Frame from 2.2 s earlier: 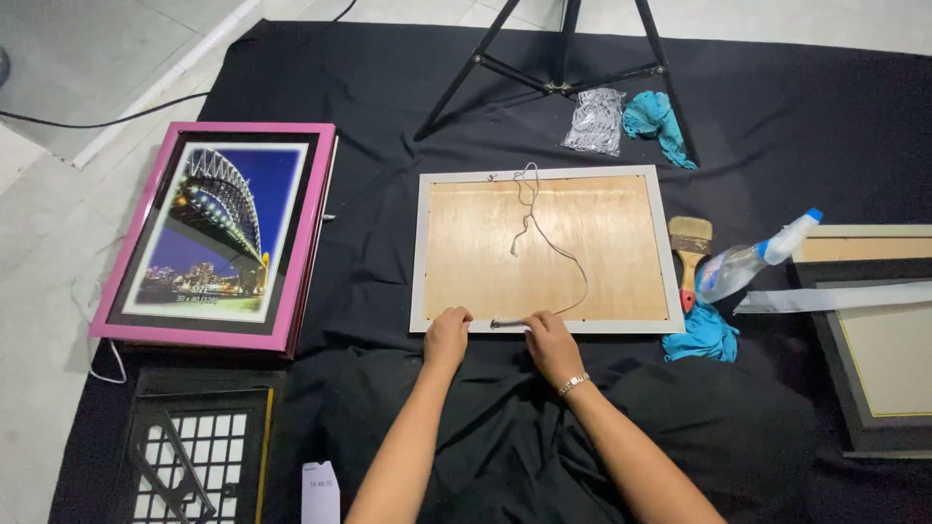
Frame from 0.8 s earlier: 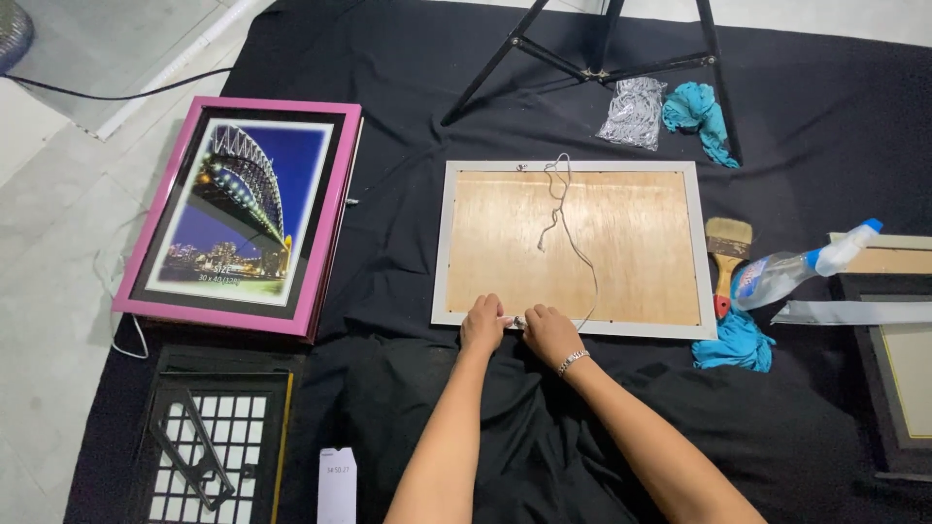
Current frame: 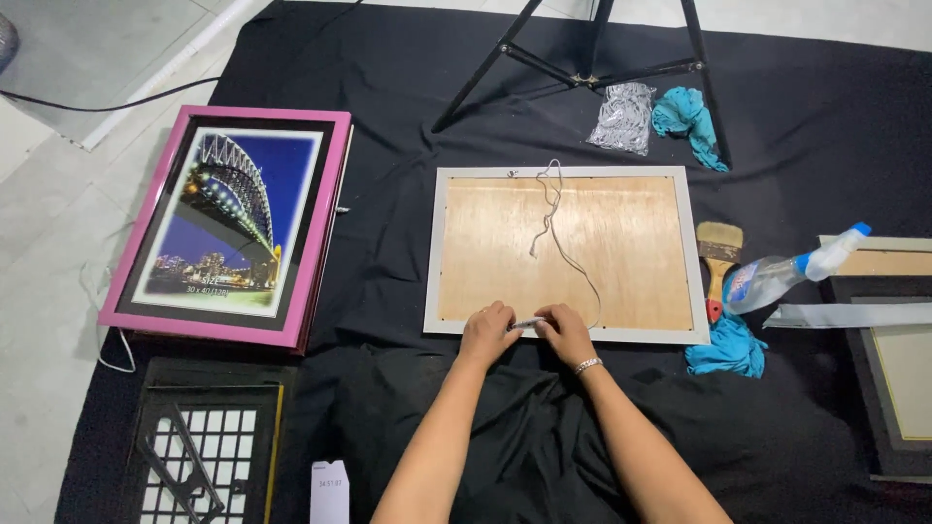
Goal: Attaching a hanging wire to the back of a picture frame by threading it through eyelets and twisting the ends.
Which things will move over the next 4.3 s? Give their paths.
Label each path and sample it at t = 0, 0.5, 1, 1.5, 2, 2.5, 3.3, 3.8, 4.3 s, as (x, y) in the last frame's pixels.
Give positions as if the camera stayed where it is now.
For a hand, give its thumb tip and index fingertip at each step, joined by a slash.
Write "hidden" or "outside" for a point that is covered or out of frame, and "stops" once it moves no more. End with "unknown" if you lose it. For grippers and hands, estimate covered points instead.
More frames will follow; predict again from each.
left hand: (519, 331)/(511, 325) (507, 315)/(506, 316) (497, 293)/(502, 298) (527, 338)/(509, 324) (512, 319)/(510, 318) (487, 301)/(494, 300) (511, 316)/(510, 316) (501, 293)/(500, 288) (522, 321)/(518, 320)

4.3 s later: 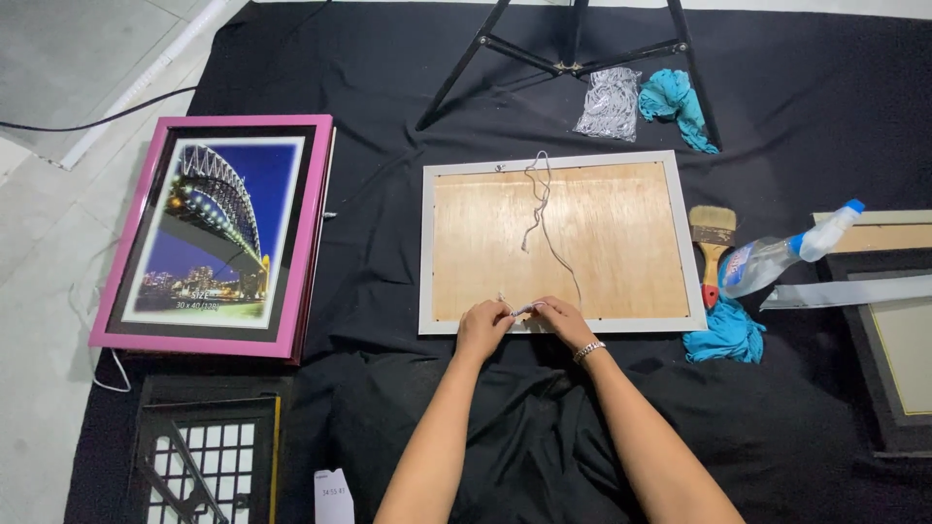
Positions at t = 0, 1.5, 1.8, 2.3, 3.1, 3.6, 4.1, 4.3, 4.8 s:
left hand: (514, 318)/(510, 317) (506, 312)/(505, 313) (499, 299)/(502, 315) (508, 303)/(501, 306) (511, 313)/(508, 309) (498, 297)/(497, 314) (516, 311)/(504, 300) (523, 321)/(510, 314) (508, 310)/(508, 316)

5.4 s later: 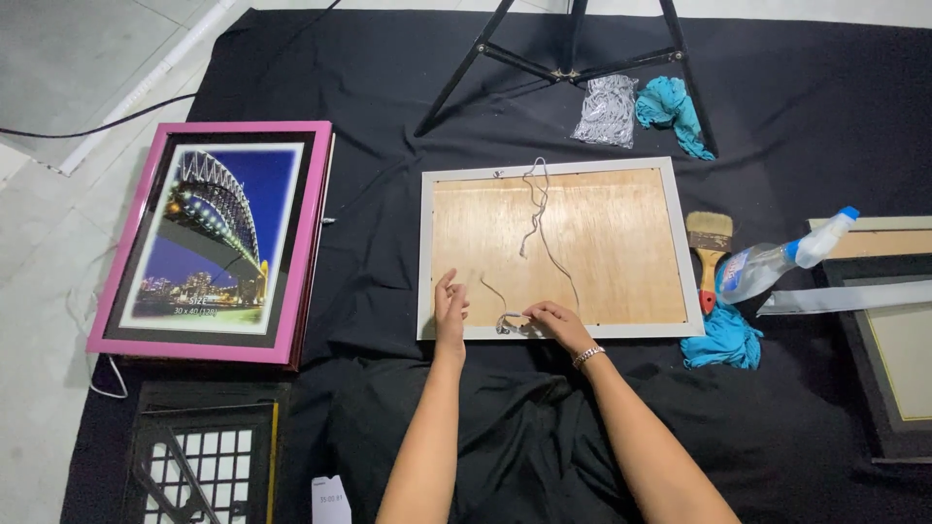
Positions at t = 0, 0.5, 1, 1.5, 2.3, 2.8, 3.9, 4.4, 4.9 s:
left hand: (459, 285)/(454, 274) (510, 323)/(504, 316) (494, 309)/(497, 311) (467, 294)/(462, 279) (503, 314)/(502, 311) (500, 297)/(496, 305) (502, 314)/(500, 310) (471, 291)/(476, 298) (513, 318)/(500, 309)
right hand: (532, 308)/(523, 310) (532, 309)/(523, 312) (531, 312)/(522, 313) (530, 312)/(522, 312) (519, 321)/(518, 312) stops

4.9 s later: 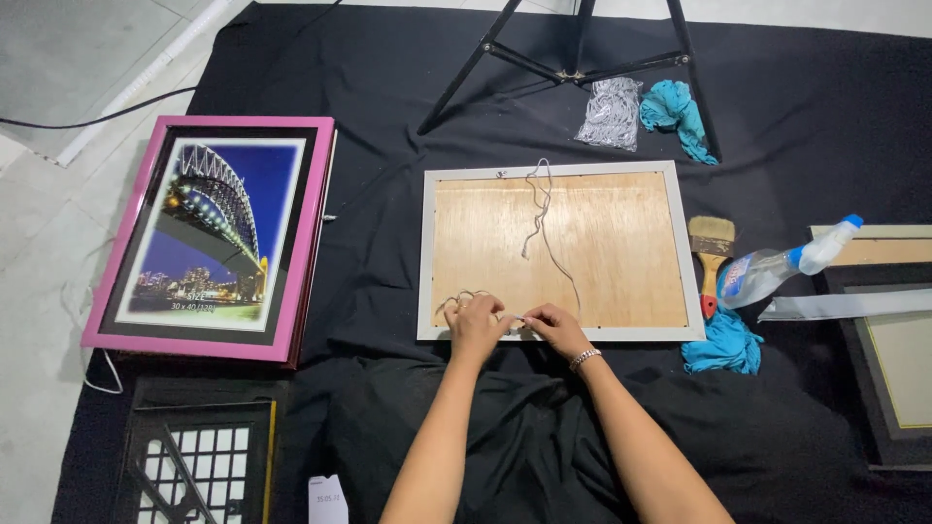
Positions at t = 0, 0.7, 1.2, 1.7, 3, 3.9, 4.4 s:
left hand: (514, 320)/(502, 311) (496, 308)/(496, 316) (466, 285)/(477, 292) (509, 318)/(501, 309) (444, 284)/(452, 293) (505, 313)/(501, 309) (460, 285)/(480, 291)

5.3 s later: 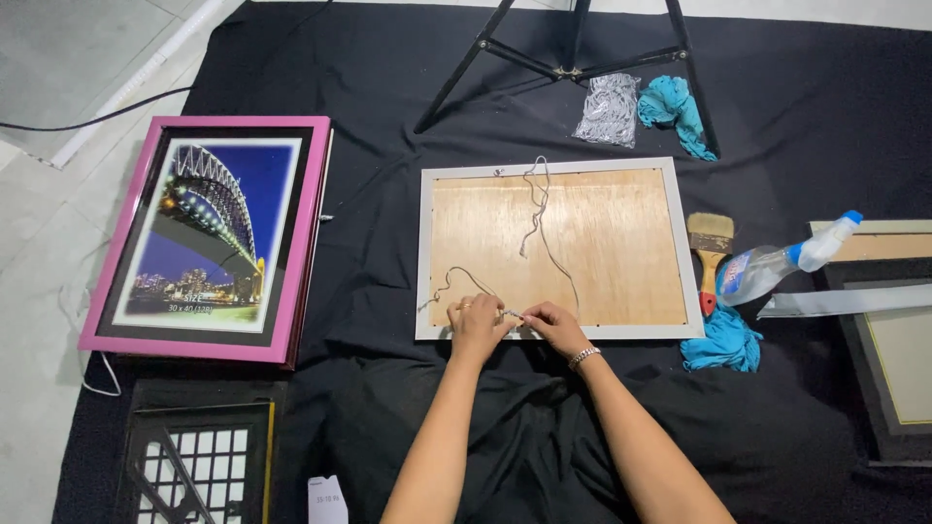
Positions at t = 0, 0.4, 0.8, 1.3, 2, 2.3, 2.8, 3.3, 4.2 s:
left hand: (513, 326)/(501, 309) (505, 312)/(504, 310) (492, 296)/(494, 298) (430, 282)/(440, 292) (509, 322)/(505, 311) (507, 314)/(506, 310) (485, 294)/(488, 297) (429, 281)/(441, 281) (510, 313)/(505, 310)

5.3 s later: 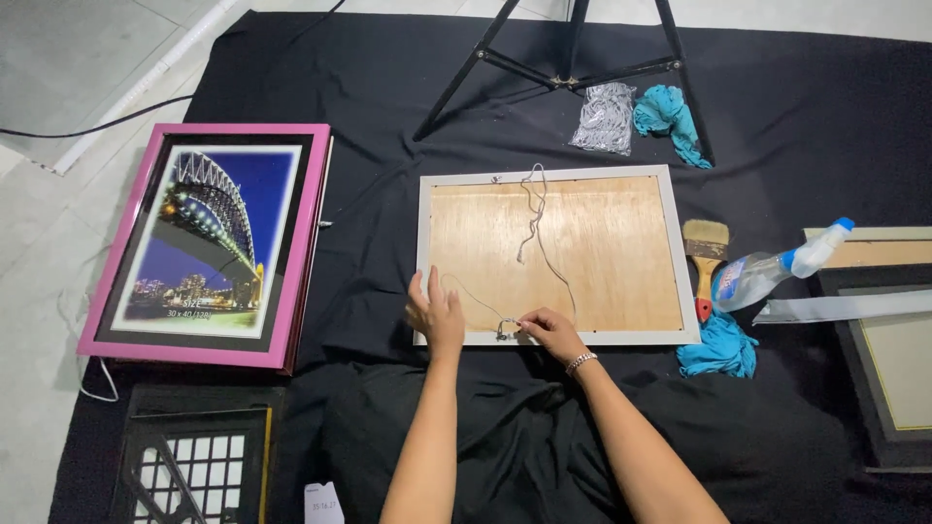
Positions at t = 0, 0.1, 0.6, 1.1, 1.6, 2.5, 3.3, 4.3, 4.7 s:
left hand: (454, 293)/(437, 270) (472, 297)/(459, 277) (512, 323)/(505, 319) (501, 309)/(499, 321) (433, 285)/(441, 287) (508, 327)/(501, 316) (499, 316)/(494, 315) (453, 246)/(457, 265) (476, 275)/(458, 247)

